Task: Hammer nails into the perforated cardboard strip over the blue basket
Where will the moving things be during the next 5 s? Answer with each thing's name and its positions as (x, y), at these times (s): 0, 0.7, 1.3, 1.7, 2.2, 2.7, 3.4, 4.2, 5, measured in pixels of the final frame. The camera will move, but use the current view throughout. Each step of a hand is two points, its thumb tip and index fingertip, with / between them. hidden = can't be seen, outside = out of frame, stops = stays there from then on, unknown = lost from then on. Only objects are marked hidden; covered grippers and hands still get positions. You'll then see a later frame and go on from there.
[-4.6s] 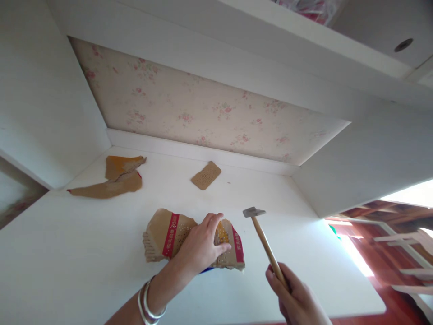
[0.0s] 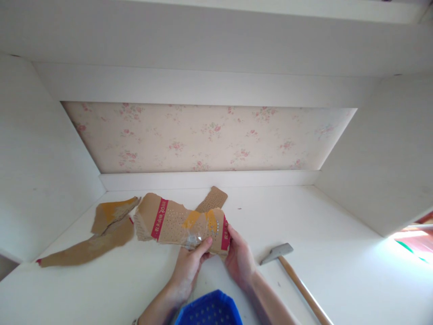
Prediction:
perforated cardboard strip with red bands: (183, 225) (190, 224) (187, 224) (190, 224) (190, 224) (196, 225) (197, 224) (193, 223) (168, 220)
left hand: (212, 238)/(208, 227) (205, 234)/(206, 230) (208, 235)/(208, 229) (208, 237)/(208, 227) (208, 236)/(207, 225) (205, 237)/(207, 231) (209, 239)/(210, 232) (214, 243)/(216, 237) (197, 229)/(192, 222)
right hand: (228, 225)/(215, 221) (213, 239)/(211, 233) (219, 238)/(212, 242) (217, 240)/(211, 238) (217, 240)/(211, 240) (221, 233)/(217, 240) (219, 236)/(215, 246) (218, 239)/(217, 240) (229, 231)/(227, 233)

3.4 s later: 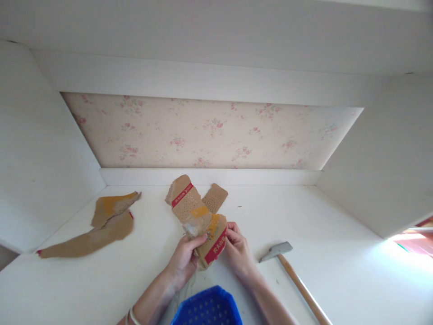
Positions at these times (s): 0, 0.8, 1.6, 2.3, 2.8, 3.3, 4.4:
perforated cardboard strip with red bands: (198, 220) (193, 218) (168, 215) (190, 219) (196, 222) stops
left hand: (209, 235)/(210, 228) (214, 239)/(216, 233) (197, 225)/(192, 218) (203, 229)/(204, 219) (201, 228)/(207, 224) (204, 232)/(209, 228) (208, 233)/(210, 229)
right hand: (219, 232)/(215, 242) (218, 235)/(217, 236) (229, 228)/(227, 230) (221, 234)/(216, 227) (218, 233)/(213, 233) (216, 238)/(209, 242) (218, 238)/(214, 245)

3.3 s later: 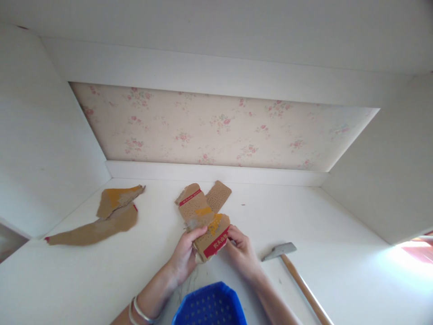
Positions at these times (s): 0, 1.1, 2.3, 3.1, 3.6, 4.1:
perforated cardboard strip with red bands: (202, 219) (200, 217) (196, 213) (182, 212) (194, 215) (195, 216)
left hand: (209, 228)/(213, 225) (212, 229)/(214, 225) (219, 235)/(217, 225) (206, 223)/(204, 212) (209, 224)/(211, 215) (215, 232)/(212, 215)
right hand: (221, 234)/(213, 238) (223, 235)/(218, 241) (227, 238)/(221, 235) (221, 237)/(216, 240) (227, 235)/(219, 231) (227, 236)/(221, 245)

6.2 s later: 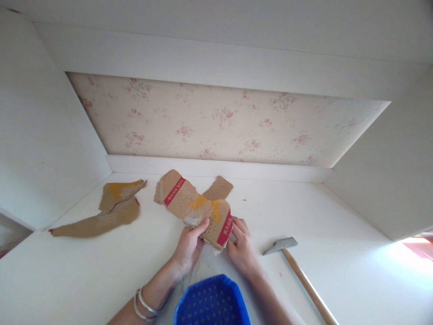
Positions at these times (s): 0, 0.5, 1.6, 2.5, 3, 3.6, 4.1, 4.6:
perforated cardboard strip with red bands: (195, 209) (203, 213) (197, 206) (187, 207) (189, 207) (194, 212) (195, 212) (190, 210)
left hand: (211, 219)/(211, 210) (211, 220)/(215, 215) (219, 225)/(220, 217) (210, 218)/(209, 211) (209, 219)/(212, 213) (219, 229)/(218, 221) (218, 228)/(217, 221) (223, 229)/(221, 222)
right hand: (226, 232)/(217, 226) (222, 233)/(216, 235) (222, 229)/(220, 221) (236, 225)/(233, 223) (225, 232)/(221, 230) (223, 233)/(220, 232) (224, 231)/(219, 231) (227, 226)/(221, 223)

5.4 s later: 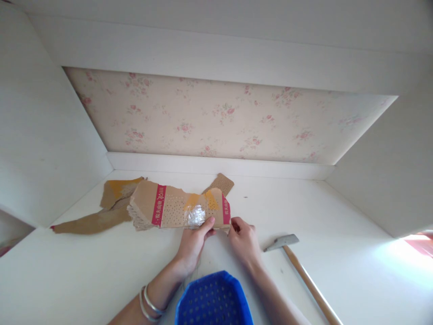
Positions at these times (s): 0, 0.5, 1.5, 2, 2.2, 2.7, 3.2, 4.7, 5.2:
perforated cardboard strip with red bands: (181, 208) (183, 207) (184, 205) (169, 227) (196, 277) (218, 324) (211, 320) (207, 316) (207, 318)
left hand: (215, 218)/(212, 215) (215, 219)/(214, 214) (211, 215)/(211, 216) (219, 256)/(211, 288) outside outside outside outside outside
right hand: (232, 224)/(227, 227) (230, 231)/(229, 236) (237, 213)/(230, 223) (244, 239)/(232, 229) (282, 283)/(266, 269) (281, 309)/(268, 298) (278, 293)/(265, 290) outside/(276, 321) outside

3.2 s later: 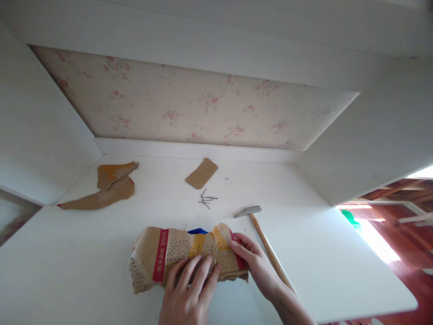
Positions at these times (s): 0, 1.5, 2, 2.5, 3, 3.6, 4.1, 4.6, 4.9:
perforated cardboard strip with red bands: (189, 255) (186, 252) (186, 253) (186, 253) (185, 252) (185, 253) (178, 252) (179, 248) (178, 247)
left hand: (207, 281)/(222, 266) (207, 281)/(220, 267) (211, 288)/(220, 270) (211, 287)/(219, 272) (208, 283)/(216, 275) (205, 284)/(217, 277) (204, 292)/(212, 284) (196, 285)/(208, 275) (193, 287)/(206, 277)
right hand: (233, 239)/(226, 239) (230, 255)/(228, 252) (228, 261)/(222, 259) (227, 261)/(221, 259) (225, 265)/(219, 264) (226, 264)/(220, 264) (223, 265)/(214, 263) (219, 259)/(211, 260) (219, 261)/(210, 259)

